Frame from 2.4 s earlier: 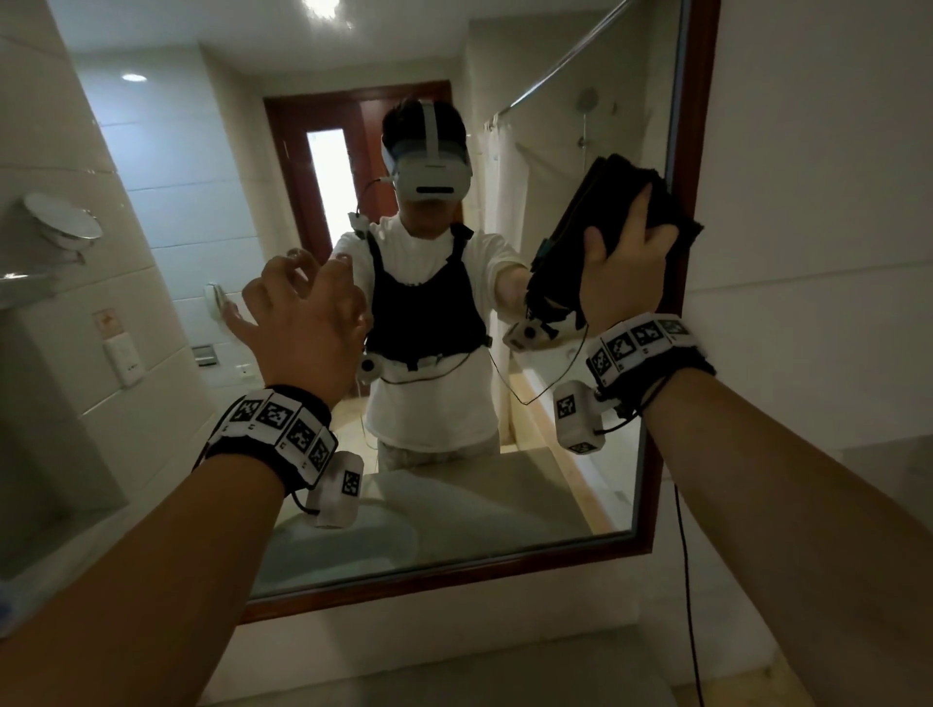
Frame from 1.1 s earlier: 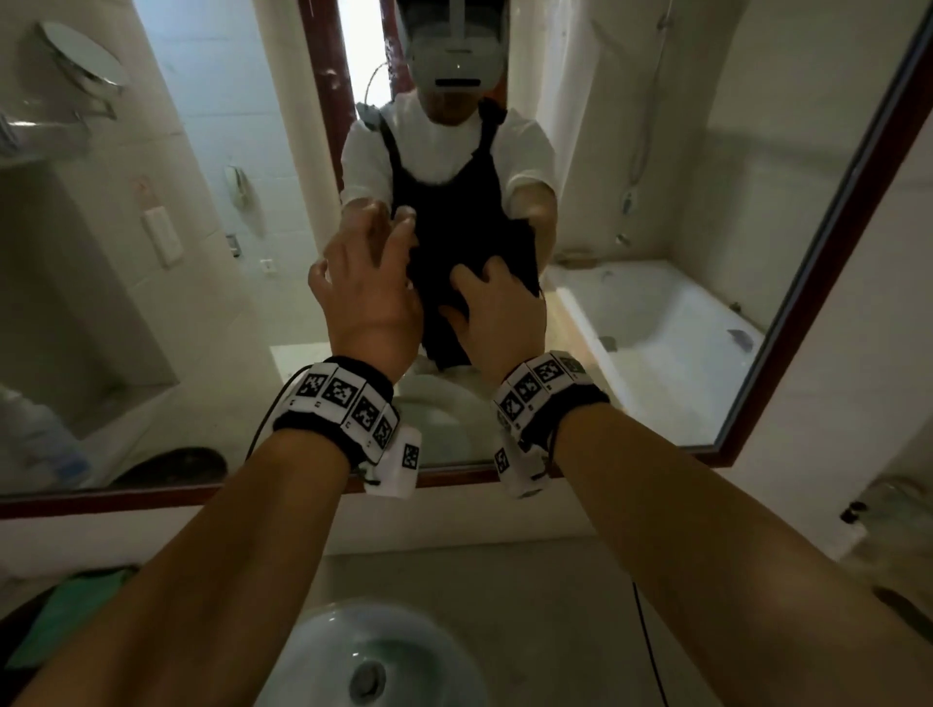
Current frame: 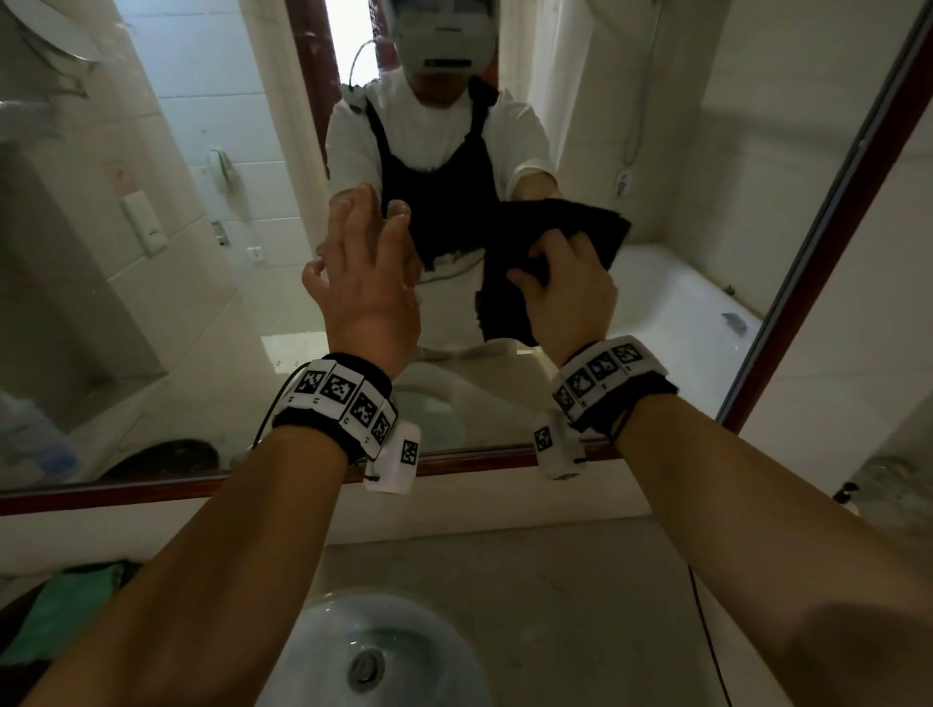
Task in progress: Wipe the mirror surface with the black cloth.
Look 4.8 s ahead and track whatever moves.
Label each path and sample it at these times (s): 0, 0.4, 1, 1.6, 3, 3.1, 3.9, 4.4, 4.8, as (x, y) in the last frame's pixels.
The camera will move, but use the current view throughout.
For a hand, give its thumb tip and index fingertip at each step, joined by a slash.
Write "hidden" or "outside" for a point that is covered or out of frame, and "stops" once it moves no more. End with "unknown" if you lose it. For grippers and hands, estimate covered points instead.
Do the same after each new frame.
black cloth: (547, 265) (519, 271) (649, 298) (474, 276) (737, 284) (723, 284) (524, 303) (508, 355) (599, 358)
left hand: (401, 292)/(402, 221) (412, 281)/(396, 220) (404, 272)/(392, 218) (398, 270)/(393, 217) (498, 285)/(478, 220) (491, 287)/(478, 219) (419, 340)/(416, 273) stops
right hand: (513, 274)/(533, 259) (491, 286)/(503, 271) (625, 302)/(651, 303) (440, 296)/(455, 277) (709, 293)/(732, 284) (696, 289)/(716, 280) (493, 317)/(509, 305) (491, 375)/(504, 366) (583, 364)/(600, 357)

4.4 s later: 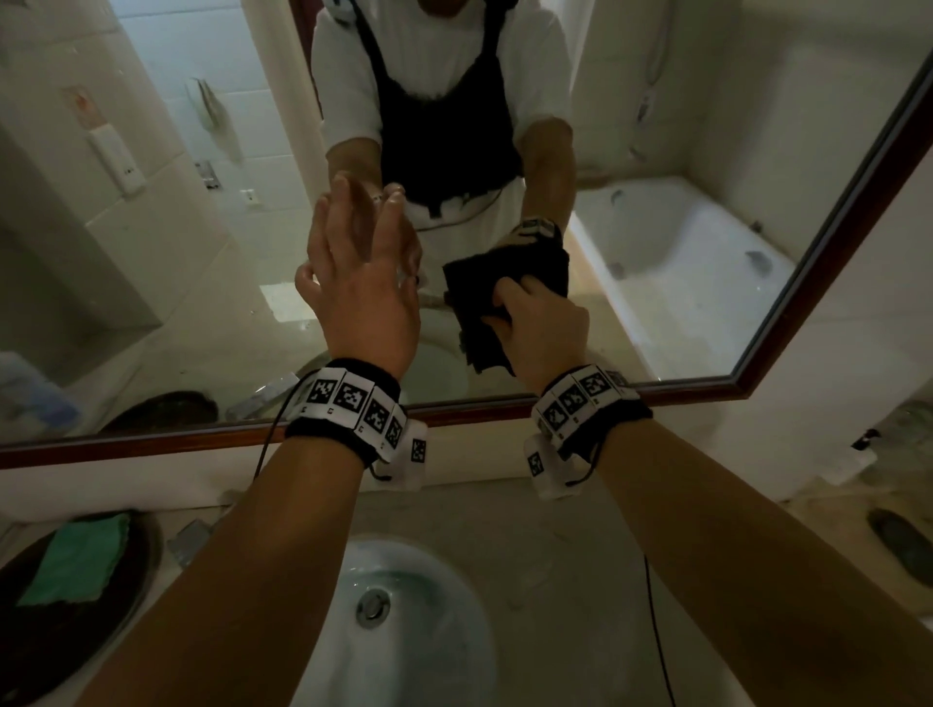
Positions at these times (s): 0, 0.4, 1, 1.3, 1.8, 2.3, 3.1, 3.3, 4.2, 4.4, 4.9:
black cloth: (506, 299) (609, 300) (470, 287) (476, 292) (559, 284) (526, 295) (708, 305) (644, 285) (752, 237) (750, 195) (550, 85)
left hand: (407, 285)/(393, 199) (406, 283)/(390, 197) (400, 290)/(393, 199) (392, 294)/(394, 201) (378, 302)/(390, 202) (407, 301)/(395, 202) (516, 270)/(471, 185) (519, 266)/(471, 186) (487, 274)/(478, 181) (476, 278)/(479, 181) (407, 272)/(405, 176)
right hand: (487, 321)/(502, 311) (591, 307)/(611, 300) (445, 305)/(457, 300) (458, 306)/(467, 300) (546, 288)/(564, 294) (508, 303)/(521, 303) (693, 311)/(700, 301) (626, 299)/(638, 295) (744, 247)/(759, 234) (742, 199)/(758, 185) (513, 89)/(524, 60)

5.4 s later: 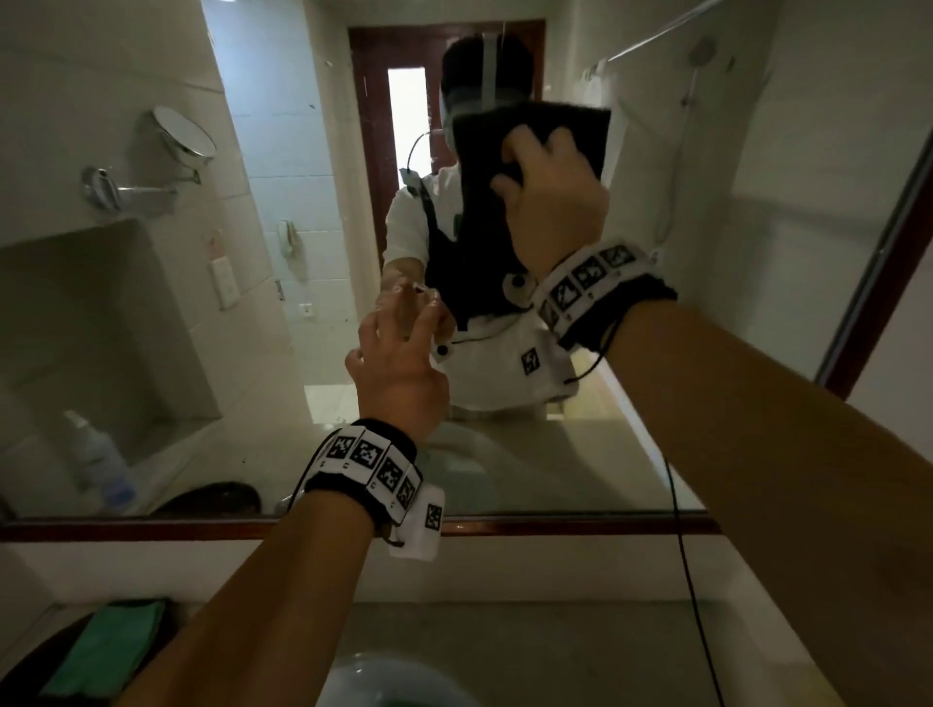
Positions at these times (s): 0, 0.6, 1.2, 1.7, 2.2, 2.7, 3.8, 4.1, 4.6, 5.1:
black cloth: (529, 178) (505, 398) (482, 474) (475, 498) (563, 493) (587, 487) (669, 485) (731, 485) (682, 480) (730, 476)
left hand: (431, 380)/(437, 306) (427, 398)/(433, 327) (418, 503)/(428, 439) (412, 511)/(426, 470) (437, 501)/(437, 469) (448, 512)/(436, 455) (542, 487)/(531, 426) (553, 482)/(531, 418) stops
right hand: (500, 178)/(511, 161) (483, 401)/(495, 397) (466, 494)/(476, 477) (463, 517)/(471, 504) (553, 502)/(563, 499) (576, 493)/(588, 491) (665, 501)/(673, 490) (723, 497)/(731, 481) (677, 495)/(682, 485) (725, 488)/(734, 467)

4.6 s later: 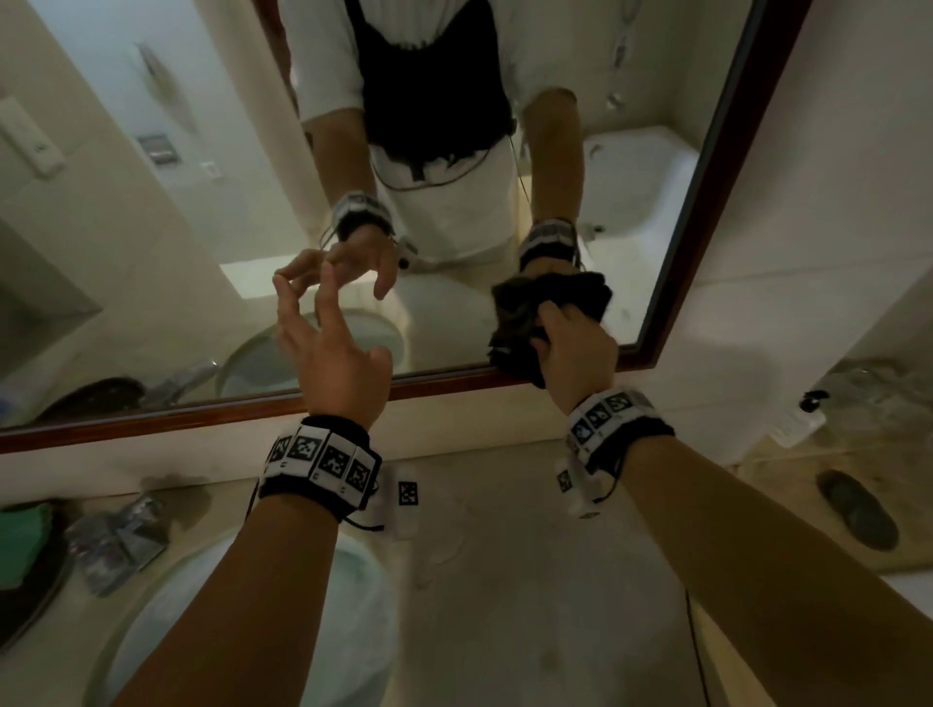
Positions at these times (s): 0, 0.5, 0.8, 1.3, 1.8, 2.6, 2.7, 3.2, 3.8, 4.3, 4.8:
black cloth: (545, 324) (603, 311) (600, 295) (507, 226) outside outside outside outside outside outside outside
left hand: (373, 352)/(329, 270) (371, 349)/(321, 270) (365, 348)/(323, 269) (281, 279)/(249, 201) (202, 122)/outside outside outside outside outside outside outside
right hand: (539, 340)/(544, 329) (595, 326)/(609, 300) (582, 306)/(602, 279) (481, 249)/(492, 217) outside outside outside outside outside outside outside

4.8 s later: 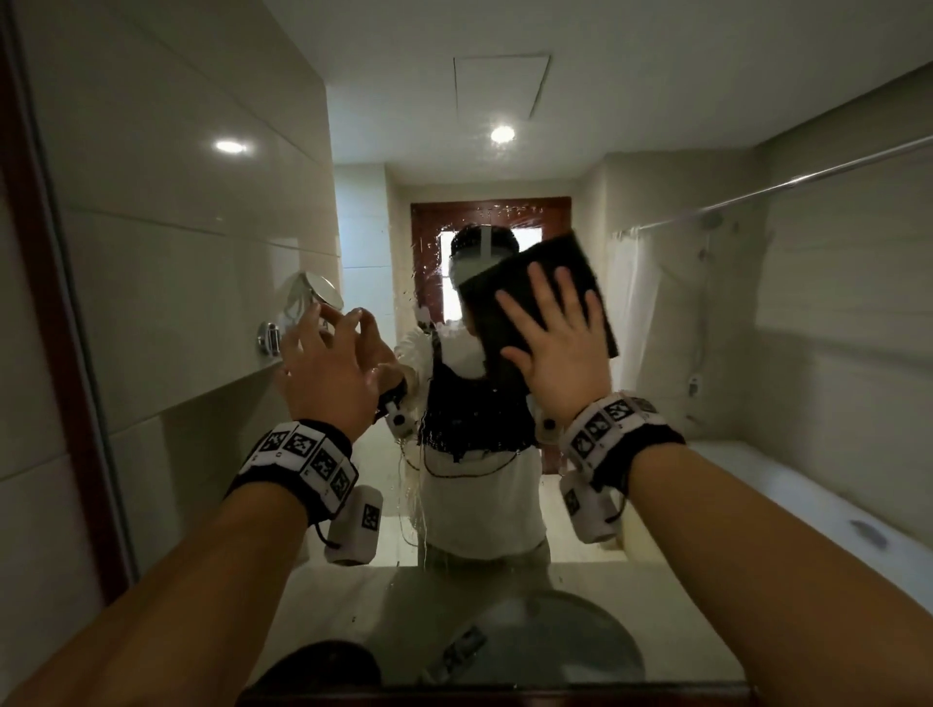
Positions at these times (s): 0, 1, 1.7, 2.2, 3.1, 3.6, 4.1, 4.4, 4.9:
black cloth: (538, 309) (546, 317) (550, 242) (521, 224) (438, 243) (417, 298) (398, 319) (416, 326) (284, 308)
left hand: (378, 369)/(354, 316) (378, 370)/(355, 316) (380, 368)/(355, 313) (378, 370)/(352, 312) (355, 386)/(343, 333) (359, 380)/(336, 326) (407, 358)/(422, 336) (432, 369)/(446, 314) (322, 332)/(289, 278)
right hand: (508, 347)/(507, 291) (515, 357)/(509, 300) (509, 266)/(515, 208) (488, 256)/(482, 196) (412, 281)/(396, 223) (398, 345)/(372, 295) (416, 331)/(402, 279) (498, 322)/(484, 256) (434, 360)/(457, 265)

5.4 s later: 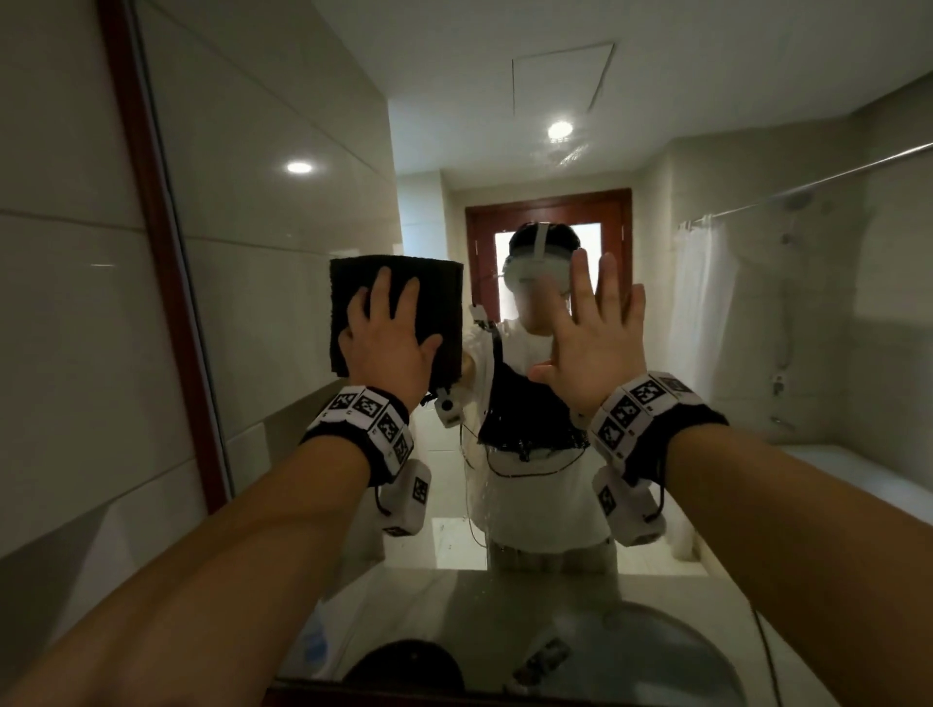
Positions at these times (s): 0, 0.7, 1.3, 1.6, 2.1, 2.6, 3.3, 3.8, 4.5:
black cloth: (395, 321) (390, 324) (294, 349) (341, 330) (372, 284) (322, 283) (438, 278) (287, 322) (268, 335)
left hand: (434, 336)/(408, 282) (427, 342)/(414, 281) (336, 362)/(317, 303) (385, 347)/(374, 287) (409, 313)/(403, 247) (365, 292)/(343, 231) (478, 299)/(470, 231) (326, 331)/(300, 274) (308, 343)/(288, 287)
right hand: (521, 366)/(548, 270) (519, 367)/(546, 270) (442, 378)/(463, 277) (443, 379)/(464, 276) (444, 377)/(467, 274) (465, 363)/(476, 281) (509, 316)/(556, 236) (429, 369)/(451, 270) (431, 369)/(454, 271)

